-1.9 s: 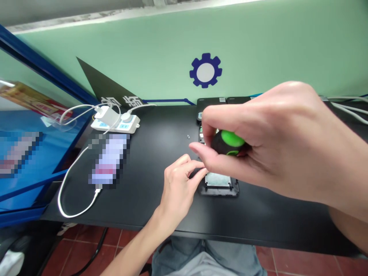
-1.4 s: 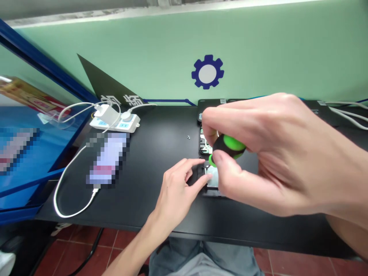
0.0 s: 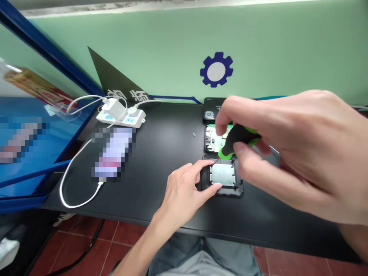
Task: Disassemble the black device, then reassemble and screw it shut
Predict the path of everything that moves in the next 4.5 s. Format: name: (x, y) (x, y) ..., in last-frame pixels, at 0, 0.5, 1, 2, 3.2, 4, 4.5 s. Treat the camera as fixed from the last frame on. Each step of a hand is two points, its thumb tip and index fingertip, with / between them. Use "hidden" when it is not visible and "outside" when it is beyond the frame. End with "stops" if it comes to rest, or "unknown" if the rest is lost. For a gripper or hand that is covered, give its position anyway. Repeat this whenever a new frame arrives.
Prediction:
right hand: (235, 142)/(233, 144) (223, 140)/(242, 149) (228, 144)/(236, 149) (221, 140)/(238, 147) (227, 140)/(238, 142) (228, 141)/(231, 144) (224, 146)/(242, 149)

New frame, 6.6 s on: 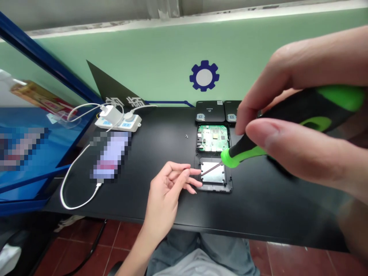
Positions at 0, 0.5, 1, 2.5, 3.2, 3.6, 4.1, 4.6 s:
left hand: (194, 168)/(191, 173) (206, 176)/(203, 172) (211, 177)/(205, 181) (195, 179)/(197, 183) (194, 179)/(200, 182) (194, 179)/(200, 182) (197, 181)/(201, 179) (200, 180)/(200, 169)

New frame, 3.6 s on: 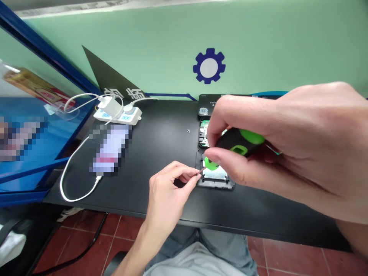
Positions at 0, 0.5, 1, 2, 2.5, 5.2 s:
black and lime-green screwdriver: (230, 143) (233, 144) (234, 146) (226, 151) (218, 150) (205, 175)
black device cover with metal plate: (216, 172) (216, 172) (216, 172) (210, 166) (201, 169) (200, 173)
left hand: (195, 174)/(202, 177) (198, 176)/(203, 174) (202, 175)/(202, 163) (203, 176)/(207, 165) (203, 178)/(208, 168) (205, 176)/(207, 159)
right hand: (219, 148)/(222, 150) (215, 152)/(218, 152) (221, 149)/(229, 156) (213, 154)/(233, 157) (204, 152)/(226, 152) (212, 179)/(212, 170)

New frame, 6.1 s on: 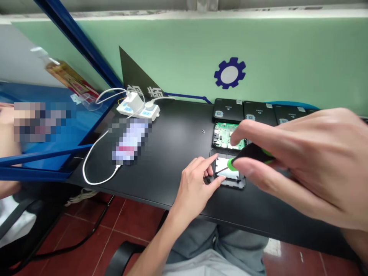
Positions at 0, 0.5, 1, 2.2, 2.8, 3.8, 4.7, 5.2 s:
black and lime-green screwdriver: (246, 155) (247, 152) hidden (242, 152) (248, 152) hidden (313, 164) (288, 170)
left hand: (217, 176)/(219, 156) (218, 176)/(220, 157) (216, 176)/(220, 156) (215, 176)/(220, 158) (218, 173)/(220, 159) (216, 169)/(208, 157) (202, 163)/(202, 178) (202, 166)/(206, 164)

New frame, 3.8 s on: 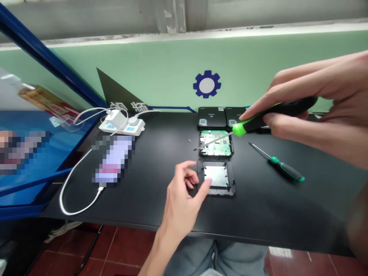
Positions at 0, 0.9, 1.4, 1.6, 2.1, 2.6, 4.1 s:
black and lime-green screwdriver: hidden (288, 162) (273, 168) (270, 167) (274, 166) (272, 169) (272, 169)
black device cover with metal plate: (217, 177) (217, 177) (217, 177) (217, 177) (217, 176) (214, 180) (225, 187)
left hand: (203, 179)/(194, 168) (188, 175)/(189, 190) (187, 179)/(190, 176) (199, 177)/(200, 172) (207, 185)/(204, 165) (207, 191)/(203, 174) (207, 181)/(207, 175)

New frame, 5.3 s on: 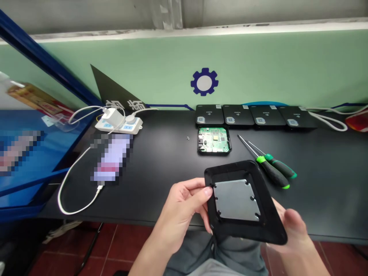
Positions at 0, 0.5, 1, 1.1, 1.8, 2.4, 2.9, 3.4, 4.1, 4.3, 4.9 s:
black device cover with metal plate: (240, 201) (260, 220) (263, 214) (268, 205) (278, 201) (225, 162) (212, 164) (212, 165) (210, 165) (210, 165) (208, 166)
black device body with green circuit board: (213, 140) (213, 140) (213, 140) (213, 140) (214, 161) (203, 165) (195, 167) (194, 168) (193, 167) (192, 168) (203, 174)
left hand: (219, 188)/(224, 195) (238, 194)/(242, 209) (216, 177)/(223, 186) (210, 172)/(214, 164) (210, 198)/(216, 175) (200, 193)/(210, 136) (201, 187)/(203, 133) (202, 188)/(202, 135) (202, 190)/(202, 135) (202, 190)/(201, 134) (202, 157)/(208, 154)

